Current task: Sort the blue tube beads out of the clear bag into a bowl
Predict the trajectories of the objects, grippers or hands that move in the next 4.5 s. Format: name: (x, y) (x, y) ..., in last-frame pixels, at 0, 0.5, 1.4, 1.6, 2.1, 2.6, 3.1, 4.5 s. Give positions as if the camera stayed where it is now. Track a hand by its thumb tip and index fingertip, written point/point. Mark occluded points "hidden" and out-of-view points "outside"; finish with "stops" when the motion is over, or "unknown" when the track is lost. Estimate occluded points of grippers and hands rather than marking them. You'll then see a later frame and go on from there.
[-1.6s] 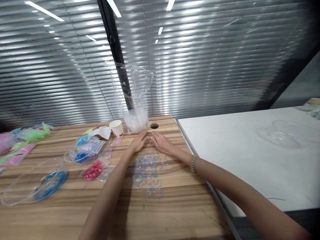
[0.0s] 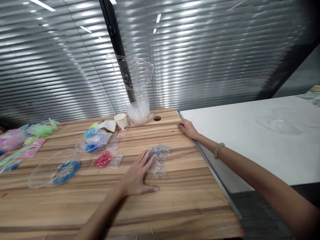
pile of translucent blue tube beads: (158, 161) (156, 160) (154, 161) (153, 163) (155, 164) stops
left hand: (157, 191)/(156, 155) (138, 151)/(131, 142) (157, 226)/(149, 187) (158, 184)/(148, 161) (109, 182)/(96, 168) (126, 181)/(114, 167) (147, 171)/(137, 157) (157, 178)/(156, 159)
right hand: (180, 125)/(178, 126) (181, 128)/(179, 129) (158, 151)/(154, 144) (154, 157)/(149, 149) (166, 162)/(159, 152) (166, 165)/(158, 154) (165, 166)/(157, 154) (166, 172)/(156, 161)

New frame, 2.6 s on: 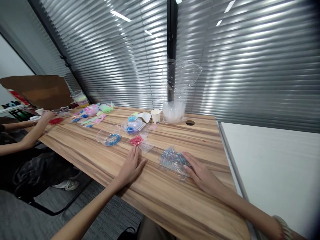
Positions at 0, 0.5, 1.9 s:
left hand: (146, 163)/(141, 149) (165, 164)/(160, 149) (173, 174)/(177, 157)
right hand: (185, 168)/(180, 154) (183, 168)/(179, 154) (182, 174)/(175, 160)

